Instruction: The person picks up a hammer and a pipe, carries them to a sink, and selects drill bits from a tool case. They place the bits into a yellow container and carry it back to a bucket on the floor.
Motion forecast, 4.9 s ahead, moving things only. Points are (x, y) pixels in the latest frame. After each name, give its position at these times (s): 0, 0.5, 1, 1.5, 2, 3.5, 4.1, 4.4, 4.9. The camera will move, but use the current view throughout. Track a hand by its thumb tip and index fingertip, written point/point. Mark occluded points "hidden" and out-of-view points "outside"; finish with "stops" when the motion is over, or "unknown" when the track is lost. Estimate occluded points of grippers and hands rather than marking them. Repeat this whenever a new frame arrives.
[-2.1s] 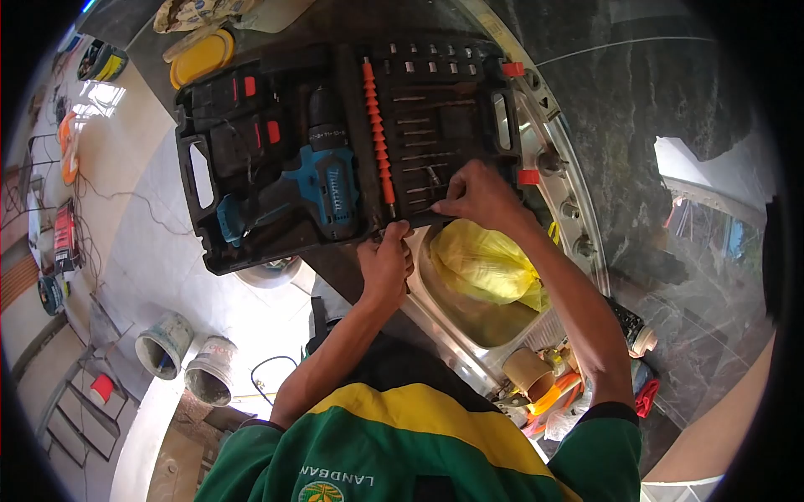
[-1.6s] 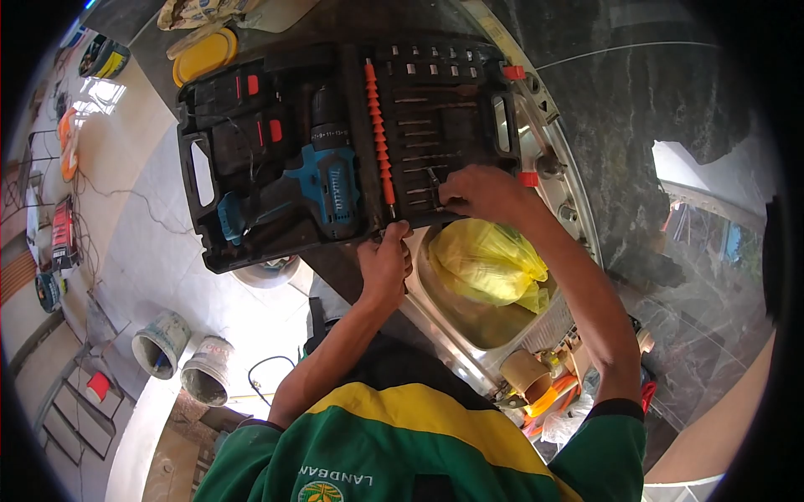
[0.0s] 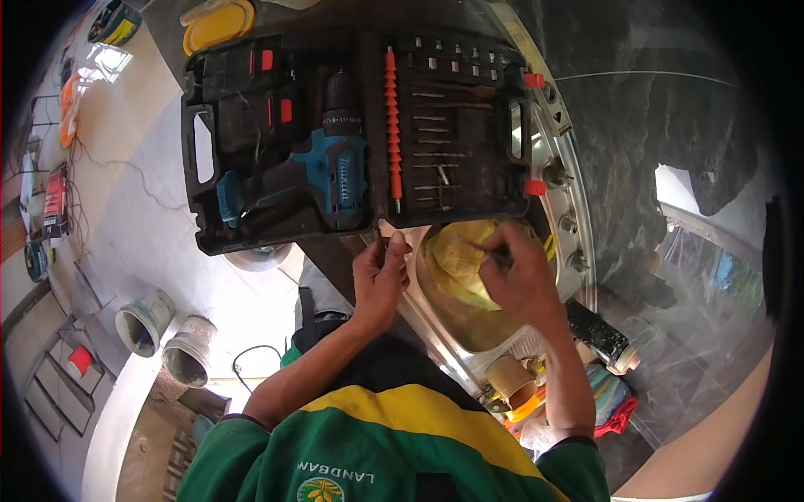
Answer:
bunch of drill bits: (382, 248) hidden hidden hidden (424, 261) (421, 248) (426, 246) stops
thick metal drill bit: (484, 250) (451, 218) (465, 200) (444, 203) (439, 202) (432, 204) (430, 206) (428, 205) (447, 182)
left hand: (398, 240)/(409, 251) (418, 224)/(418, 239) (414, 219)/(423, 232) (415, 221)/(420, 232) (419, 263)/(422, 215) (402, 248)/(415, 207) (407, 249)/(416, 211) stops
right hand: (483, 258)/(491, 247) (456, 221)/(459, 215) (475, 210)/(481, 202) (464, 208)/(462, 201) (451, 209)/(448, 199) (459, 210)/(455, 202) (457, 213)/(450, 201) (458, 213)/(449, 199) (469, 192)/(474, 187)

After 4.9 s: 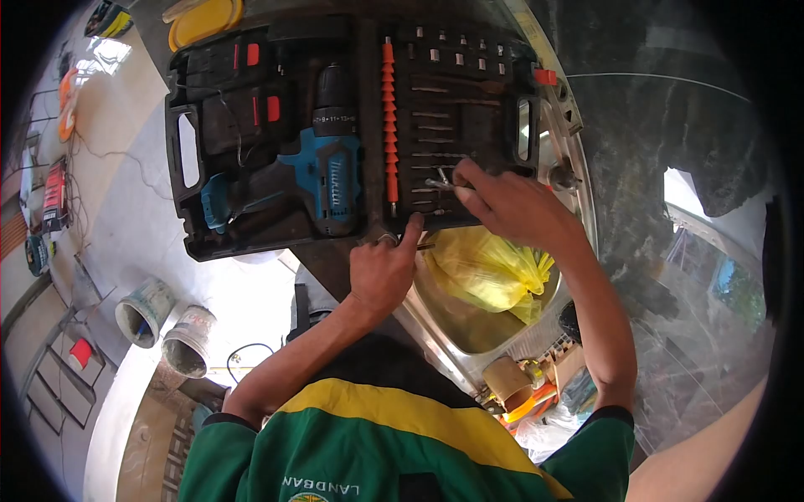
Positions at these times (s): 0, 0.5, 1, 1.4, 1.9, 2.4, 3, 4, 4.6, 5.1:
bunch of drill bits: (422, 247) (414, 244) (413, 245) (416, 244) (417, 249) (406, 240) (403, 240) hidden hidden hidden
thick metal drill bit: (446, 187) (443, 222) (439, 217) (435, 216) stops
left hand: (404, 254)/(418, 214) (402, 253)/(415, 212) (401, 256)/(416, 213) (403, 250)/(418, 212) (401, 249)/(414, 215) (400, 239)/(401, 228) (398, 238)/(396, 227) (430, 235)/(419, 237) (430, 228)/(427, 228) (430, 221)/(428, 226)
right hand: (469, 199)/(475, 192) (453, 229)/(463, 225) (450, 225)/(456, 219) (451, 235)/(444, 218) (448, 240)/(436, 216) (449, 243)/(439, 217) (442, 243)/(434, 224) (448, 231)/(452, 222) (443, 230)/(450, 226) (442, 227)/(447, 223)

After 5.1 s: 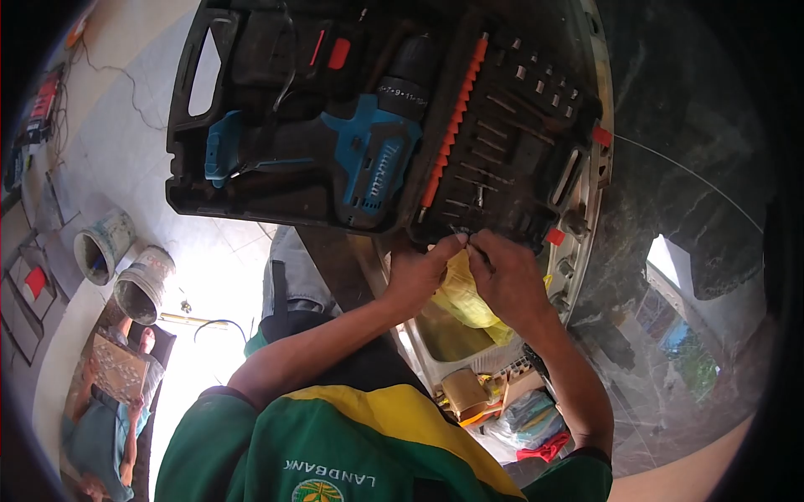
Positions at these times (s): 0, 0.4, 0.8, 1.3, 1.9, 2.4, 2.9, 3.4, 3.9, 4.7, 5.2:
bunch of drill bits: hidden hidden hidden hidden hidden hidden (419, 298) (399, 316) (363, 294) (381, 298) (397, 301)
thick metal drill bit: (465, 240) (457, 233) (455, 235) (452, 235) (501, 240) (540, 245) (504, 315) (539, 248) (513, 197) (505, 208) hidden
left hand: (460, 238)/(453, 242) (460, 239)/(451, 243) (457, 250)/(447, 252) (456, 249)/(443, 235) (452, 250)/(445, 253) (444, 228)/(433, 231) (433, 290)/(428, 295) (415, 311)/(416, 312) (377, 291)/(383, 296) (407, 293)/(406, 298) (425, 296)/(421, 299)
right hand: (473, 250)/(478, 247) (476, 263)/(465, 245) (474, 268)/(461, 244) (471, 270)/(459, 248) (462, 261)/(456, 244) (542, 262)/(541, 260) (504, 316)/(499, 312) (531, 266)/(540, 253) (523, 221)/(523, 203) (508, 225)/(507, 204) (507, 224)/(509, 207)

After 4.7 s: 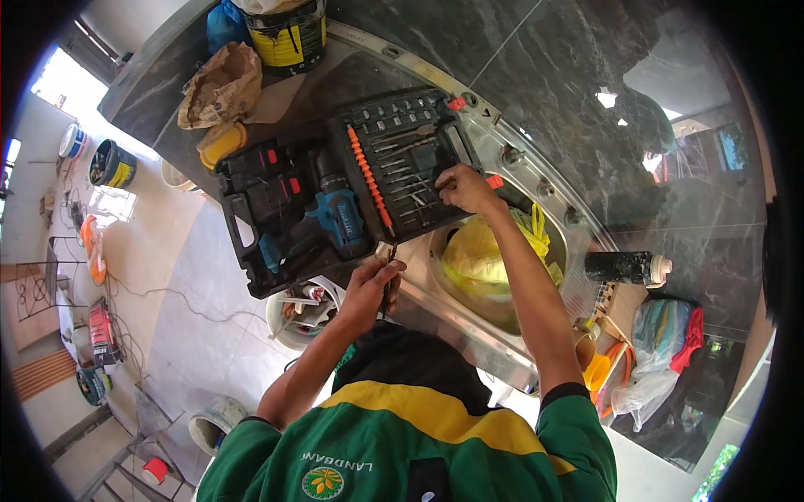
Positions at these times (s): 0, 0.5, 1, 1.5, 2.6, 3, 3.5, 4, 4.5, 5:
bunch of drill bits: (387, 277) (398, 274) (413, 259) (420, 246) (396, 267) (400, 266) (401, 264) (400, 264) (415, 238) (415, 237)
thin metal drill bit: hidden hidden hidden hidden (437, 177) (432, 156) (409, 161) stops
left hand: (395, 263)/(404, 271) (407, 259)/(414, 267) (409, 242)/(421, 237) (411, 229)/(431, 223) (398, 250)/(410, 253) (404, 251)/(414, 255) (405, 252)/(415, 256) (402, 251)/(412, 254) (422, 242)/(411, 227) (420, 238)/(415, 229)
right hand: (448, 197)/(438, 188) (443, 197)/(440, 189) (457, 189)/(455, 185) (430, 262)/(433, 251) (447, 191)/(443, 180) (437, 167)/(439, 157) (420, 174)/(422, 168) (428, 178)/(433, 171) (428, 190)/(429, 185) (423, 178)/(429, 174)

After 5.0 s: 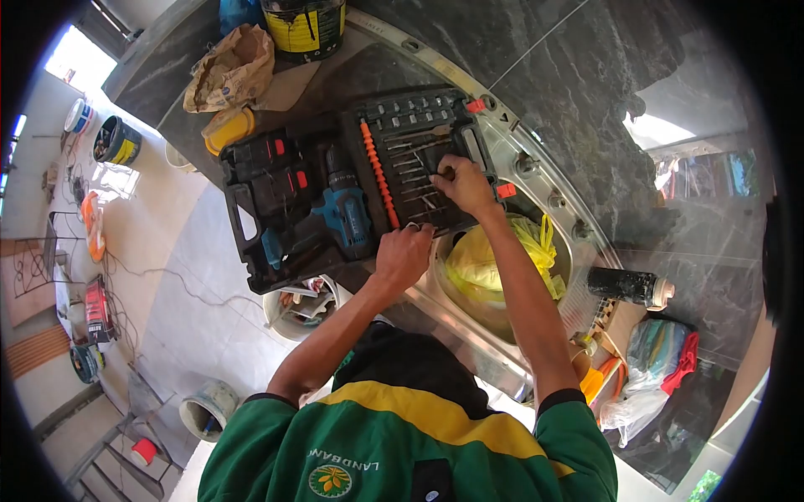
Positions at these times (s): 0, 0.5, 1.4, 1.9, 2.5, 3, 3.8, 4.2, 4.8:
bunch of drill bits: (423, 243) (423, 242) (430, 232) (425, 244) (421, 272) (423, 252) stops
slender metal drill bit: hidden hidden hidden hidden (500, 216) (455, 187) (440, 164) (431, 160) hidden
left hand: (429, 243)/(423, 234) (405, 212)/(435, 228) (411, 209)/(438, 208) (424, 229)/(431, 228) (440, 266)/(431, 280) (421, 253)/(415, 242) stops
right hand: (436, 181)/(443, 177) (447, 176)/(448, 190) (441, 263)/(438, 253) (466, 250)/(459, 236) (489, 229)/(488, 225) (466, 200)/(465, 194) (438, 184)/(442, 180) (434, 179)/(438, 175) (432, 174)/(445, 173)

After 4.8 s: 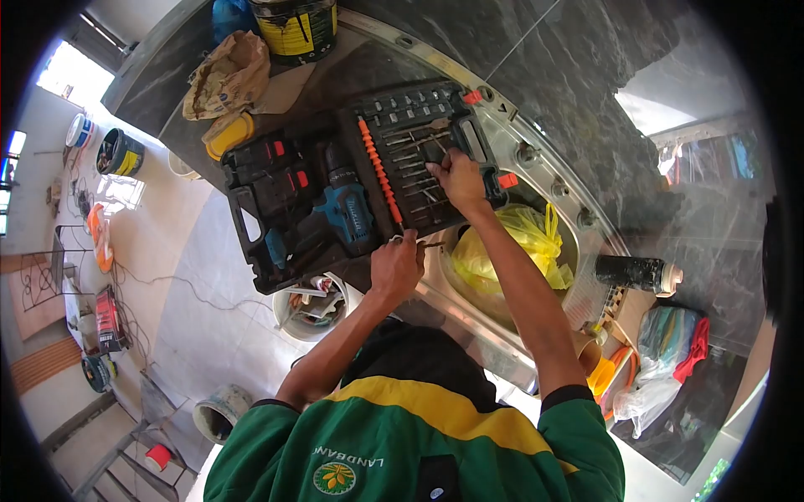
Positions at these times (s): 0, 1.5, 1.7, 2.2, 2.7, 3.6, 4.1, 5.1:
bunch of drill bits: (428, 245) (406, 295) (409, 299) (397, 288) (384, 285) (275, 279) (278, 271) hidden
short dark drill bit: hidden hidden hidden hidden hidden (334, 244) (359, 242) (396, 266)
left hand: (420, 247)/(412, 234) (404, 299)/(405, 305) (406, 301)/(408, 309) (399, 293)/(405, 295) (397, 285)/(404, 282) (259, 290)/(268, 268) (287, 277)/(277, 263) (326, 255)/(329, 242)
right hand: (432, 167)/(446, 166) (332, 245)/(325, 246) (328, 251)/(320, 251) (417, 192)/(415, 184) (399, 271)/(400, 269) (324, 240)/(329, 239) (347, 241)/(348, 241) (406, 269)/(406, 270)

